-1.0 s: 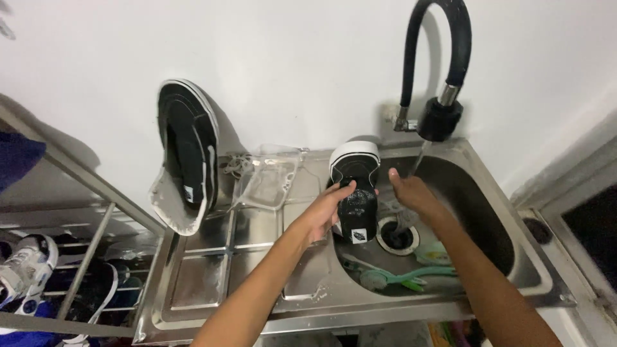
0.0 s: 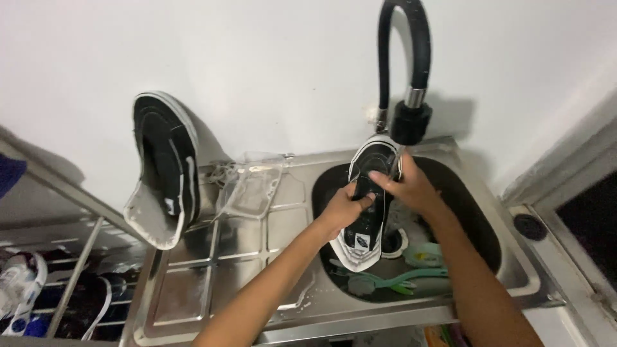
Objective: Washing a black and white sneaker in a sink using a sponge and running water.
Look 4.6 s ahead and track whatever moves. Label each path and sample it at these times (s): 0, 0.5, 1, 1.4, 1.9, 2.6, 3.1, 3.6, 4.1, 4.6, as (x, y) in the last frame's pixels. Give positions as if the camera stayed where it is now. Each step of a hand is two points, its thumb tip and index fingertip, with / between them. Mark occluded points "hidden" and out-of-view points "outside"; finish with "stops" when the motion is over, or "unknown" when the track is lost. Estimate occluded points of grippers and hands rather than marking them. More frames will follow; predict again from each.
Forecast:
black and white sneaker: (367, 202) (378, 204) (372, 201) (375, 201) (371, 196) (369, 191) (363, 188) (404, 202) (405, 202) (394, 201)
left hand: (380, 195)/(374, 188) (387, 201)/(385, 193) (380, 204)/(378, 190) (375, 220)/(372, 200) (365, 215)/(362, 197) (327, 180)/(339, 153) (352, 193)/(363, 171) (343, 214)/(349, 205) (355, 228)/(357, 219) (359, 210)/(363, 214)
right hand: (368, 176)/(384, 162) (390, 156)/(398, 162) (376, 173)/(404, 138) (389, 165)/(401, 144) (377, 164)/(397, 145) (374, 174)/(406, 136) (373, 179)/(399, 144) (449, 189)/(474, 176) (447, 177)/(468, 169) (401, 214)/(468, 162)

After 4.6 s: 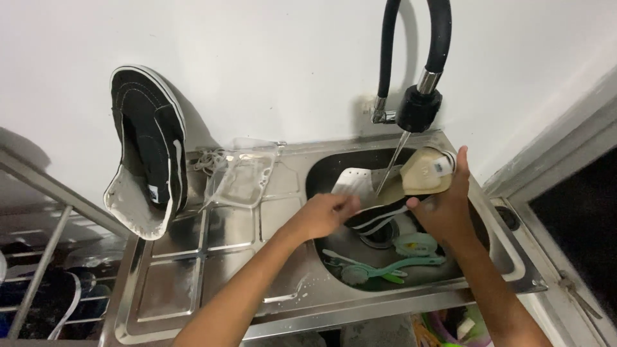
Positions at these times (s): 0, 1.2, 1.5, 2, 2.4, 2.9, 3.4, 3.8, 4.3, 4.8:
black and white sneaker: (393, 191) (361, 182) (367, 184) (361, 185) (360, 182) (368, 176) (382, 183) (375, 172) (373, 170) (368, 175)
pale green hand scrubber: (415, 244) (415, 244) (415, 244) (410, 245) (418, 195) (244, 170) (246, 165) (369, 189) (353, 215) (376, 177)
left hand: (359, 199)/(360, 204) (316, 164)/(340, 176) (321, 162)/(347, 176) (316, 164)/(340, 177) (309, 178)/(329, 176) (324, 189)/(335, 191) (339, 192)/(350, 195) (339, 178)/(359, 189) (337, 169)/(356, 189) (338, 176)/(359, 187)
right hand: (401, 204)/(467, 154) (399, 101)/(399, 105) (409, 115)/(419, 121) (407, 234)/(413, 235) (425, 193)/(430, 204) (235, 171)/(242, 166) (239, 176)/(259, 171) (356, 203)/(369, 181) (346, 208)/(361, 197) (362, 194)/(377, 170)

